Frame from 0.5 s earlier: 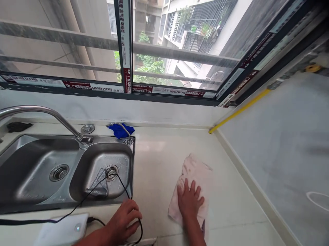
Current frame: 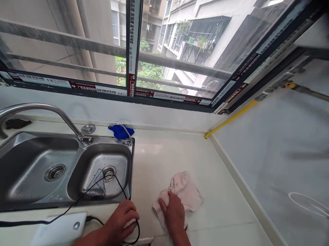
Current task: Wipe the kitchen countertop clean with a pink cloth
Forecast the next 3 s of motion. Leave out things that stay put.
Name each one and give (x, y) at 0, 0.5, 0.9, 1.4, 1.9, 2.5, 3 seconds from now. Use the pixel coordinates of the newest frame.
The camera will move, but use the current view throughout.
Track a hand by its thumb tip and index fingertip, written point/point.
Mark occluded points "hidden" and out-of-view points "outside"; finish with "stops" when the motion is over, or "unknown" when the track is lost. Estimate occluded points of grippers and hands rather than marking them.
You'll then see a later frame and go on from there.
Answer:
pink cloth: (179, 198) (183, 196) (189, 200) (206, 212) (189, 201) (139, 203) (216, 219)
left hand: (133, 220)/(137, 221) (134, 222)/(138, 222) (136, 220)/(140, 221) (135, 219)/(140, 220) (135, 221)/(140, 221) (137, 215)/(145, 215) (137, 213)/(147, 214)
right hand: (162, 199)/(167, 193) (208, 186)/(200, 184) (204, 201)/(215, 206) (243, 226)/(244, 230) (201, 196)/(200, 191) (129, 208)/(132, 193) (211, 215)/(222, 214)

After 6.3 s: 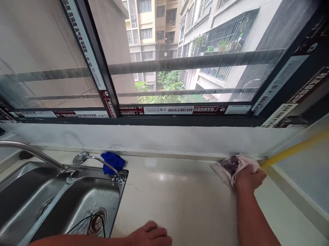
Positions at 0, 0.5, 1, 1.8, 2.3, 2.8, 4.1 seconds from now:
pink cloth: (235, 170) (189, 162) (143, 165) (252, 176) outside (309, 208) outside
right hand: (251, 168)/(256, 168) (184, 154)/(191, 152) (138, 168)/(136, 161) (247, 177)/(250, 172) outside (301, 212)/(295, 204) (301, 238)/outside

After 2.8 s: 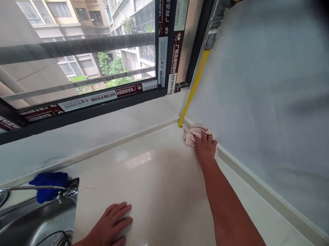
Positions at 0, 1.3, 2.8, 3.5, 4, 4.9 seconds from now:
pink cloth: (199, 138) (206, 159) (149, 163) (228, 210) (133, 189) (262, 235)
left hand: (120, 234)/(132, 222) (121, 235)/(132, 222) (126, 245)/(128, 231) (107, 237)/(112, 230) (89, 245)/(92, 226) outside/(116, 243)
right hand: (196, 142)/(195, 139) (199, 156)/(211, 154) (142, 168)/(147, 158) (222, 214)/(228, 203) (128, 204)/(129, 189) (206, 224)/(217, 216)

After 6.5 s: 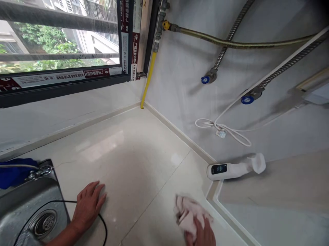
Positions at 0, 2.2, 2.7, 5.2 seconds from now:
pink cloth: (192, 215) (62, 156) (86, 151) (162, 142)
left hand: (103, 196)/(103, 187) (105, 199)/(104, 191) (107, 205)/(106, 195) (106, 204)/(106, 191)
right hand: (189, 222)/(196, 207) (54, 167)/(50, 157) (92, 156)/(88, 148) (150, 140)/(156, 137)

